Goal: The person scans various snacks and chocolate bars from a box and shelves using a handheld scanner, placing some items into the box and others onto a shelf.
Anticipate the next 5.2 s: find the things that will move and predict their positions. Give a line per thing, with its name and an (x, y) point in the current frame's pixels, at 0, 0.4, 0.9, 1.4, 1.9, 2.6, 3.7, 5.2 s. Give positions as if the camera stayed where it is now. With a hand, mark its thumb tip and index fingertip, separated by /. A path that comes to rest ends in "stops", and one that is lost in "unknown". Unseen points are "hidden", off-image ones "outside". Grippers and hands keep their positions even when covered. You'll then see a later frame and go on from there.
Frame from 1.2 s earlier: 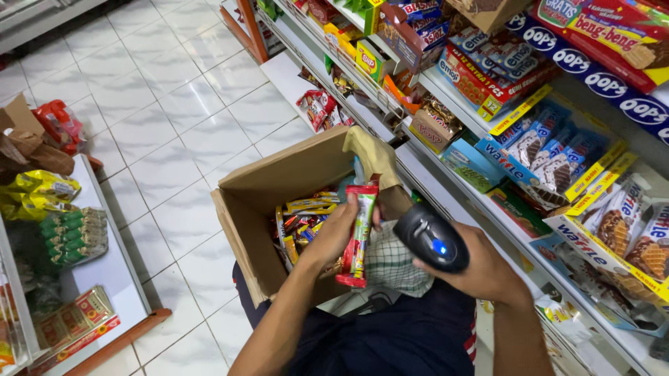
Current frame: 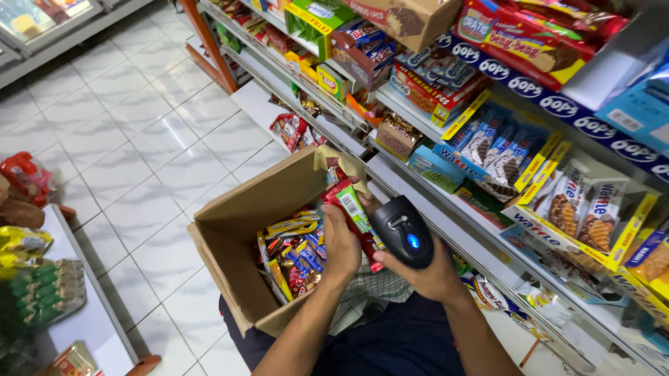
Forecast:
black handheld barcode scanner: (403, 232) (480, 214) (617, 73) outside (561, 4) (584, 86) (559, 73) (288, 205)
red wrapped chocolate bar: (354, 217) (395, 190) (453, 58) (477, 55) (491, 17) outside hidden hidden
left hand: (327, 203)/(358, 190) (388, 174)/(393, 165) (469, 77)/(460, 24) (462, 75)/(502, 20) (488, 39)/outside (560, 7)/outside (576, 12)/outside (269, 235)/(264, 226)
right hand: (378, 258)/(390, 229) (443, 234)/(451, 204) (607, 93)/outside (578, 16)/outside (576, 27)/outside (544, 101)/(602, 49) (539, 102)/(582, 44) (292, 224)/(290, 203)

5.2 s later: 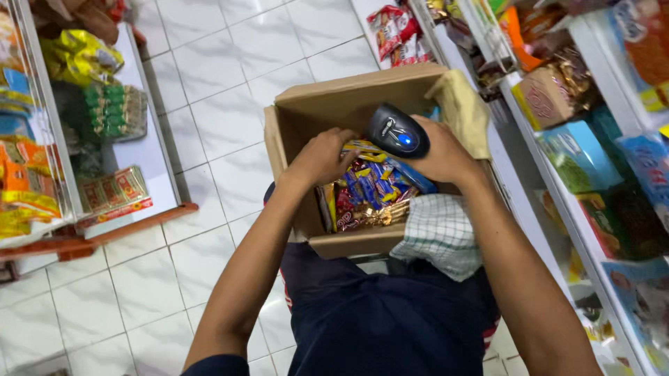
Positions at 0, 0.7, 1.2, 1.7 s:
black handheld barcode scanner: (398, 132) (393, 162) stops
left hand: (357, 154)/(355, 141) (358, 143)/(361, 132) (360, 159)/(355, 150) (347, 142)/(347, 139)
right hand: (394, 157)/(400, 130) (412, 168)/(400, 162) (405, 170)/(399, 161) (404, 168)/(398, 160)

